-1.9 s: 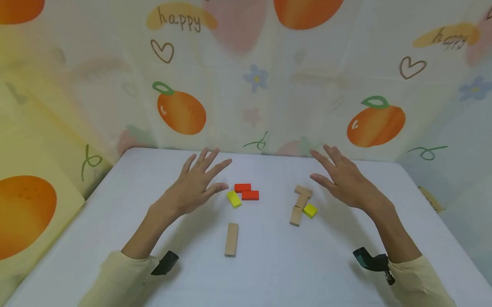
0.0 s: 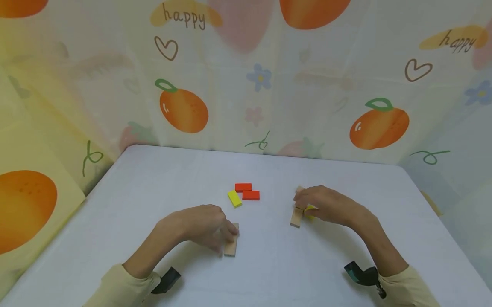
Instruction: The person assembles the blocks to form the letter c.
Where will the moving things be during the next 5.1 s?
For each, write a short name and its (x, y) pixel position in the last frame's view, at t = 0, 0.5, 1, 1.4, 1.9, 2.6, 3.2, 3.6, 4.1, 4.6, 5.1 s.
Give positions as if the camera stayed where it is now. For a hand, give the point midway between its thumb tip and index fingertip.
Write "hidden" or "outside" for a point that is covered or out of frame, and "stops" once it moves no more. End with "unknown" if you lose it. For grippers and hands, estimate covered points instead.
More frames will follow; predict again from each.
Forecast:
long wooden block: (231, 240) (242, 239) (247, 243) stops
short wooden block: (297, 217) (294, 218) (284, 219) (273, 218) (269, 218) (257, 218) stops
left hand: (224, 247) (230, 248) (236, 255) stops
right hand: (299, 214) (290, 219) (281, 221) (270, 221) (268, 221) (256, 221) stops

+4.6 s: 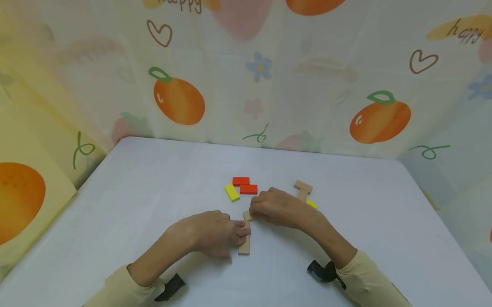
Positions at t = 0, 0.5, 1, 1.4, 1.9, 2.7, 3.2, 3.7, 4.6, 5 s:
short wooden block: (302, 195) (302, 195) (302, 195) (302, 195) (301, 197) (300, 199) (299, 199) (296, 196) (300, 206) (299, 207)
right hand: (251, 217) (251, 217) (250, 217) (250, 217) (259, 206) (298, 200) (300, 199) (294, 197) (293, 209) (295, 208)

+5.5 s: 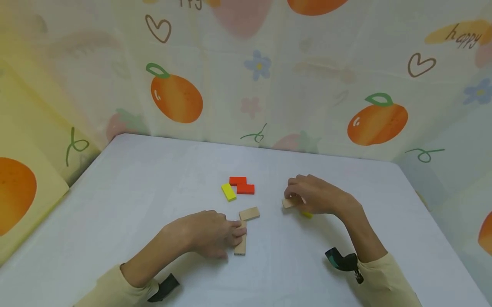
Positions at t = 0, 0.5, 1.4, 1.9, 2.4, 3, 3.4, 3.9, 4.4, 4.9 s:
short wooden block: (291, 202) (272, 231) (246, 266) stops
right hand: (288, 204) (269, 233) (248, 269) (246, 269) (246, 269) (245, 270) (246, 269) (247, 268) (257, 221) (247, 197)

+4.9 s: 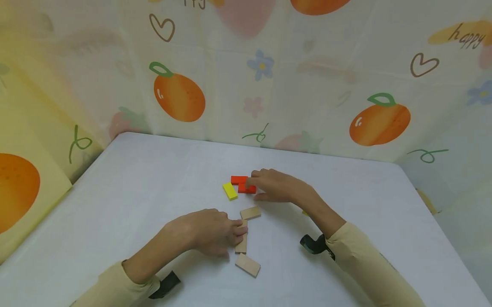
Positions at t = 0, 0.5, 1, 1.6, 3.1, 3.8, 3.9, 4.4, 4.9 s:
red block: (247, 188) (247, 188) (261, 191) (271, 207) stops
right hand: (248, 196) (246, 193) (260, 193) (270, 209) (265, 210) (265, 209) (264, 209) (258, 201) (237, 182)

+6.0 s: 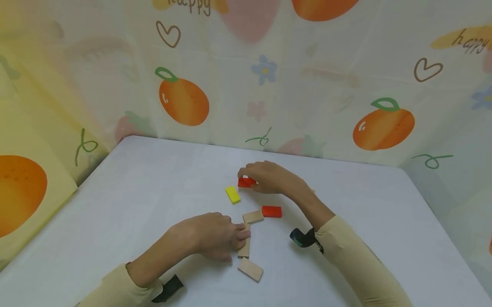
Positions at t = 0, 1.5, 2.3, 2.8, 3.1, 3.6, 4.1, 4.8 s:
red block: (247, 182) (275, 280) stops
right hand: (242, 184) (278, 281) (272, 283) (271, 283) (271, 283) (270, 283) (271, 283) (292, 232)

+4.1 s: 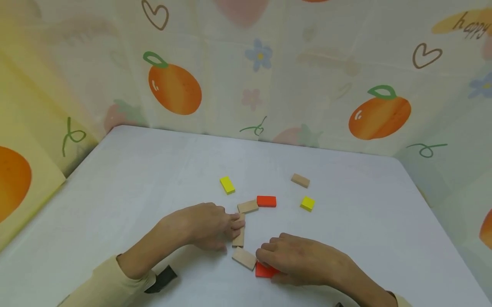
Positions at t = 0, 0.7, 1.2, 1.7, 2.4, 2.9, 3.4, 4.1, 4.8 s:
short wooden block: (301, 180) (301, 180) (301, 180) (299, 181) (299, 181) (294, 190) (285, 202) stops
right hand: (264, 273) (286, 223) (297, 181) (294, 183) (292, 183) (287, 187) (276, 200) stops

